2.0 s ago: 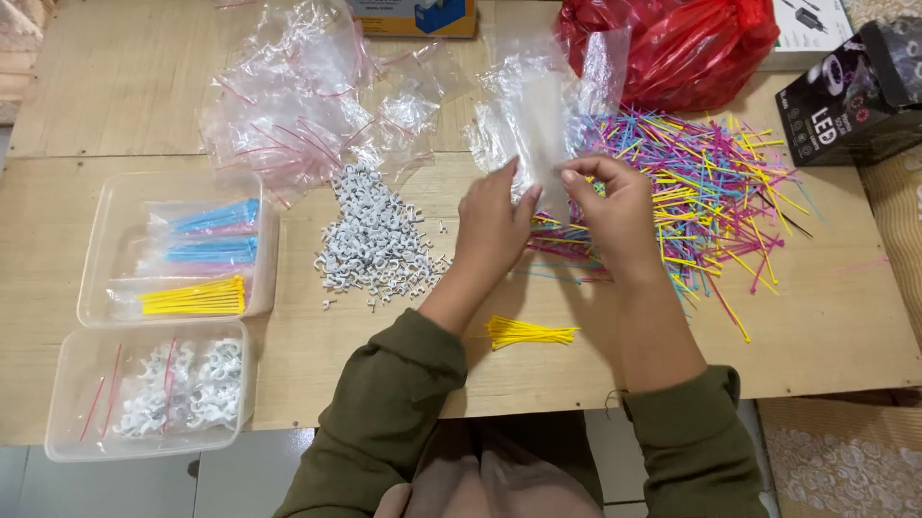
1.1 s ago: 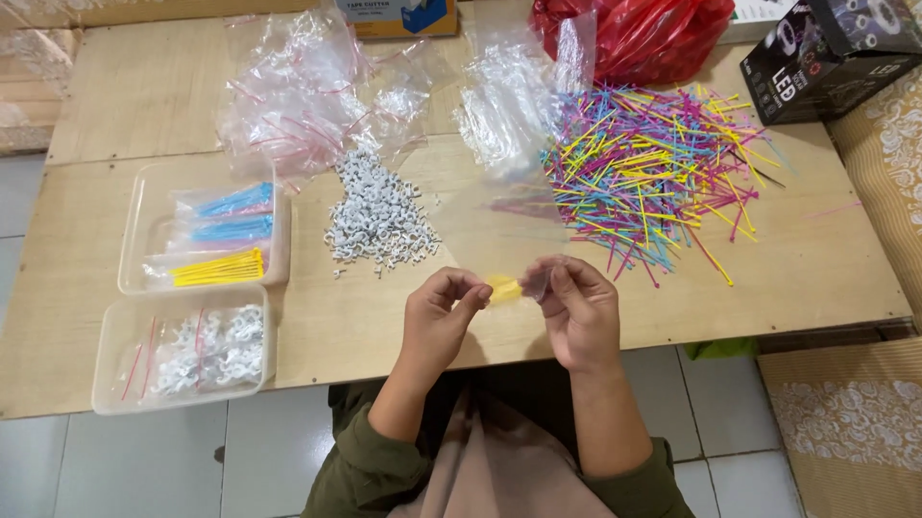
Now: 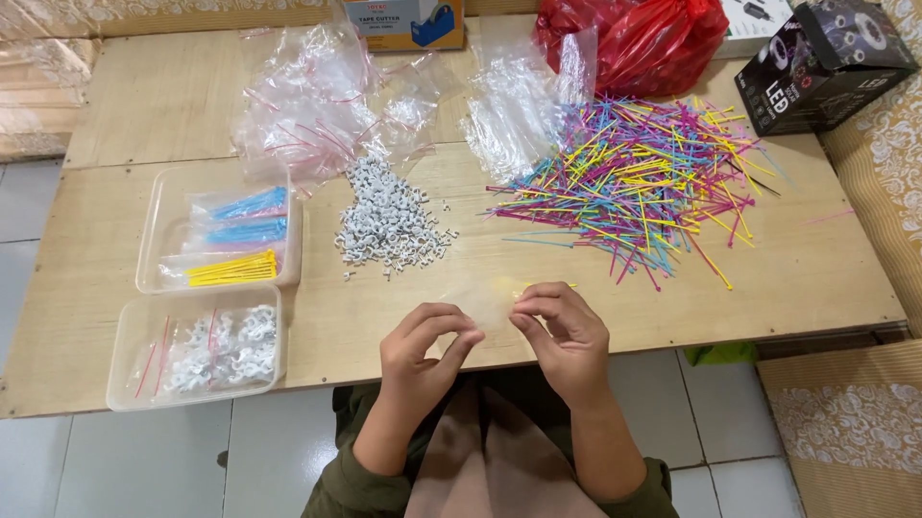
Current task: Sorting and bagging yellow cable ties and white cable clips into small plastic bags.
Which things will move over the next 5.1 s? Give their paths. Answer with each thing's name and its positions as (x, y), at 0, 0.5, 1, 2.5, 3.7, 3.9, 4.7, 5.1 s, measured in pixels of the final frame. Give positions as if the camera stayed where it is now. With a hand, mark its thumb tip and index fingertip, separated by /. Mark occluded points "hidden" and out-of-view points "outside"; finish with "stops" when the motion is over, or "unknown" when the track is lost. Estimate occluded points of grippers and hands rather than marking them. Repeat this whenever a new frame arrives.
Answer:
small clear plastic bag: (475, 299) (449, 298) (434, 301) (472, 259) (441, 233) (447, 236) (455, 238) (458, 252)
left hand: (479, 327)/(474, 324) (467, 325)/(459, 331) (461, 317)/(462, 319) (468, 297)/(453, 288) (452, 280)/(445, 288) (455, 284)/(448, 292) (438, 282)/(430, 302) (480, 297)/(476, 313)
right hand: (511, 316)/(514, 308) (491, 313)/(499, 316) (477, 312)/(484, 307) (511, 288)/(534, 290) (500, 282)/(483, 274) (510, 276)/(494, 280) (498, 302)/(486, 303) (525, 288)/(521, 280)

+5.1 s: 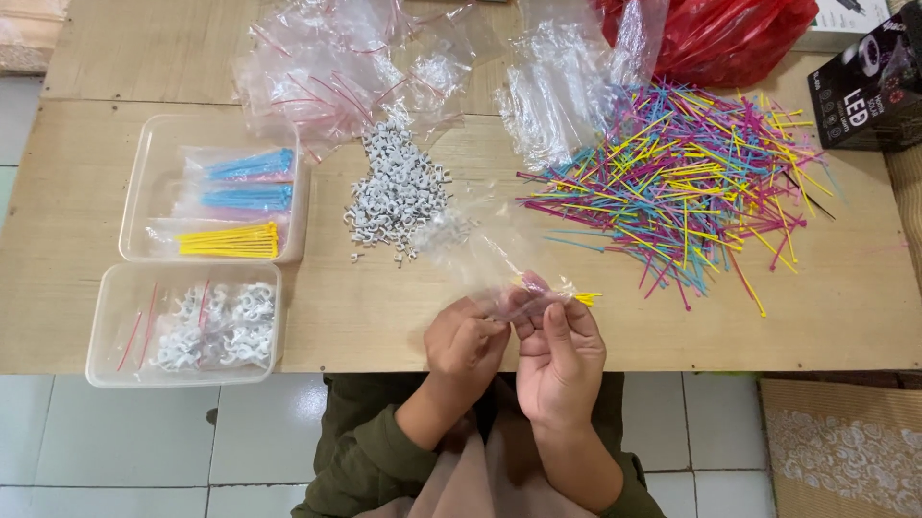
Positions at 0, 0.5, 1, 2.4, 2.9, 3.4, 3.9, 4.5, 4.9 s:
small clear plastic bag: (483, 259) (506, 260) (478, 327) (421, 292) (435, 295) (442, 300) (467, 320) (466, 324) (490, 333)
left hand: (502, 315)/(495, 332) (476, 314)/(471, 312) (444, 297)/(465, 299) (359, 288)/(378, 292) (375, 294)/(391, 294) (388, 299)/(403, 299) (415, 305)/(437, 305) (414, 302)/(433, 304) (428, 309)/(453, 311)
right hand: (553, 310)/(550, 299) (555, 321)/(552, 296) (522, 353)/(501, 342) (569, 309)/(576, 296) (588, 307)/(585, 307) (596, 311)/(595, 312) (538, 338)/(529, 343) (517, 374)/(512, 379) (522, 381)/(516, 362)

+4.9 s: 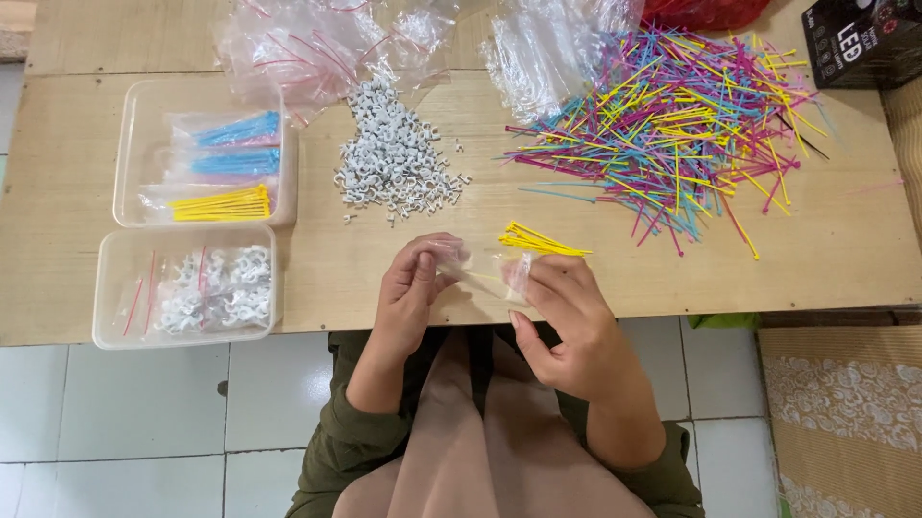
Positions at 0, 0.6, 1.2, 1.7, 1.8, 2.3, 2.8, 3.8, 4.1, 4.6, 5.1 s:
small clear plastic bag: (483, 269) (433, 248) (422, 248) (442, 245) (443, 245) (479, 253) (405, 230) (431, 237) (411, 231) (437, 237) (476, 257)
left hand: (420, 251)/(446, 253) (365, 245)/(386, 244) (355, 248)/(369, 247) (374, 243)/(388, 242) (378, 241)/(394, 238) (414, 243)/(437, 243) (335, 241)/(350, 238) (364, 240)/(385, 236) (341, 239)/(360, 235) (373, 237)/(393, 236) (408, 248)/(430, 246)
right hand: (515, 310)/(508, 290) (565, 268)/(570, 251) (574, 255)/(574, 255) (590, 255)/(586, 251) (596, 250)/(591, 249) (556, 251)/(534, 243) (566, 260)/(571, 260) (565, 265)/(574, 248) (572, 254)/(574, 256) (610, 250)/(606, 253) (570, 258)/(567, 247)

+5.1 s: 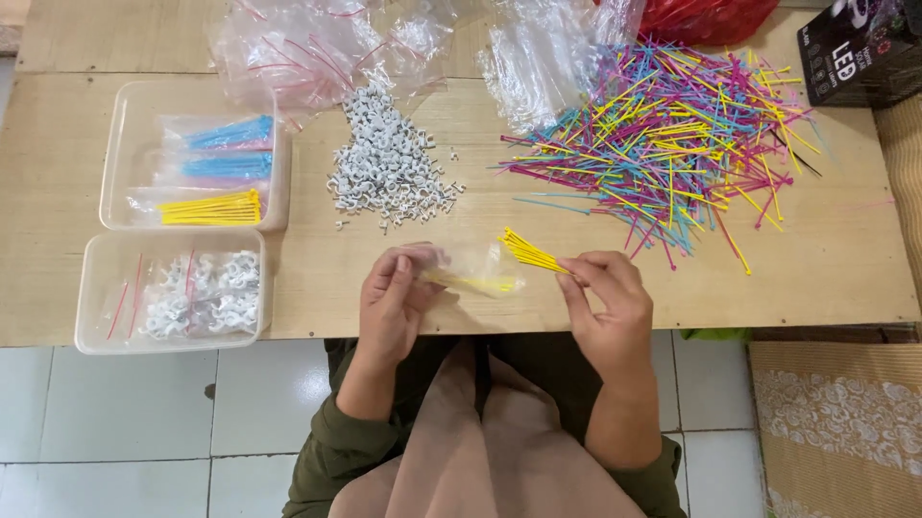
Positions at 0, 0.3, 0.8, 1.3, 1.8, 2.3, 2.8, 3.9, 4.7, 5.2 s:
small clear plastic bag: (468, 269) (407, 245) (412, 250) (420, 252) (459, 268) (424, 255) (427, 257) (425, 252) (485, 280) (432, 257)
left hand: (400, 259)/(422, 257) (339, 250)/(358, 246) (343, 255)/(360, 250) (354, 256)/(373, 253) (394, 260)/(416, 258) (357, 258)/(378, 254) (362, 259)/(383, 256) (359, 257)/(381, 253) (424, 265)/(448, 265) (363, 260)/(384, 256)
right hand: (562, 274)/(559, 263) (565, 275)/(570, 272) (567, 276)/(566, 276) (575, 270)/(574, 271) (573, 269)/(569, 273) (559, 285)/(572, 271) (569, 272)/(571, 277) (557, 270)/(562, 269) (537, 279)/(536, 291) (564, 287)/(576, 277)

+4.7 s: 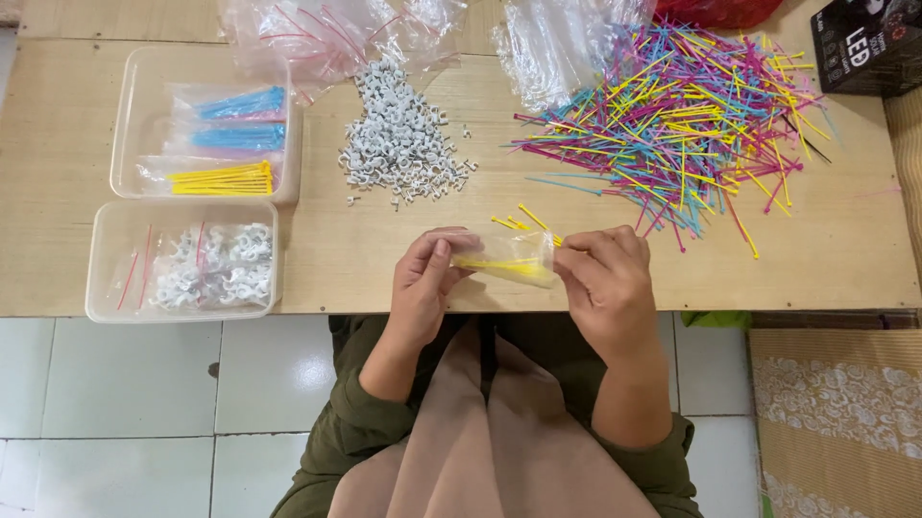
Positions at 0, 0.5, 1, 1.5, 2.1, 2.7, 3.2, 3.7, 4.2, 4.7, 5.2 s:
small clear plastic bag: (501, 256) (448, 233) (452, 236) (480, 250) (467, 246) (441, 236) (463, 242) (454, 237) (443, 235) (477, 256) (443, 237)
bunch of yellow cable ties: (527, 223) (527, 223) (527, 223) (527, 223) (527, 223) (527, 223) (527, 223) (527, 223) (527, 223) (482, 276) (452, 261)
left hand: (440, 240)/(464, 241) (379, 234)/(400, 231) (387, 236)/(406, 233) (413, 243)/(434, 243) (399, 242)/(418, 241) (373, 237)/(394, 234) (393, 238)/(416, 236) (384, 235)/(405, 232) (373, 237)/(391, 234) (408, 246)/(432, 241) (374, 239)/(394, 231)
right hand: (555, 254)/(554, 266) (576, 267)/(588, 257) (596, 253)/(598, 256) (644, 257)/(635, 264) (569, 255)/(574, 243) (578, 259)/(576, 258) (595, 255)/(592, 261) (576, 271)/(584, 259) (589, 265)/(592, 265) (571, 270)/(565, 276) (578, 271)/(584, 261)

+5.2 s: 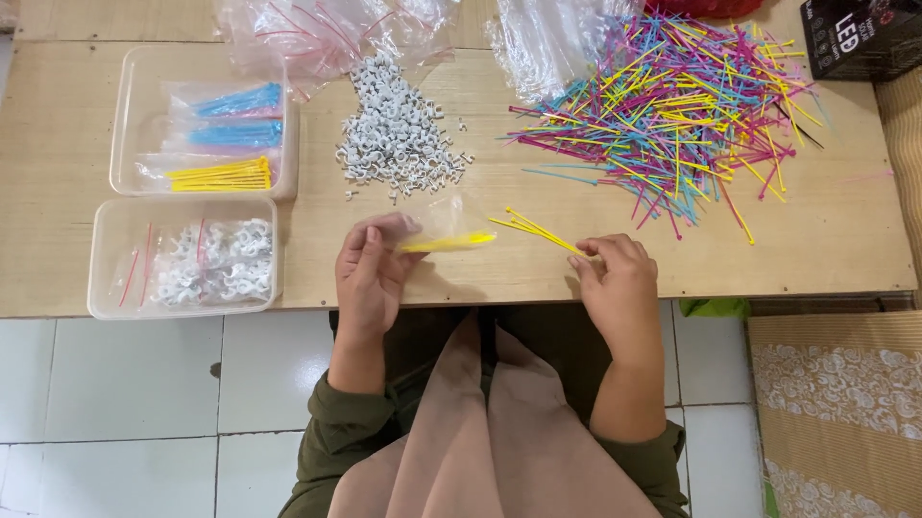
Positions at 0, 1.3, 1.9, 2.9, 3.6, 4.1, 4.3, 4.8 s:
small clear plastic bag: (439, 227) (441, 225) (479, 243) (474, 241) (438, 228) (454, 233) (480, 251) (478, 249)
bunch of yellow cable ties: (447, 243) (448, 242) (483, 258) (480, 256) (445, 243) (459, 249) (475, 264) (472, 264)
yellow cable tie: hidden hidden (541, 233) (541, 233) (516, 220) (534, 237) hidden hidden
left hand: (371, 231)/(391, 222) (373, 228)/(390, 222) (414, 234)/(434, 230) (408, 236)/(427, 234) (372, 231)/(390, 225) (387, 234)/(405, 228) (422, 240)/(441, 235) (466, 266)/(451, 237)
right hand: (573, 259)/(580, 249) (583, 242)/(584, 251) (556, 241)/(553, 242) (577, 241)/(571, 248) (539, 231)/(544, 236) (561, 233)/(562, 237) (515, 250)/(516, 263) (500, 266)/(512, 269)

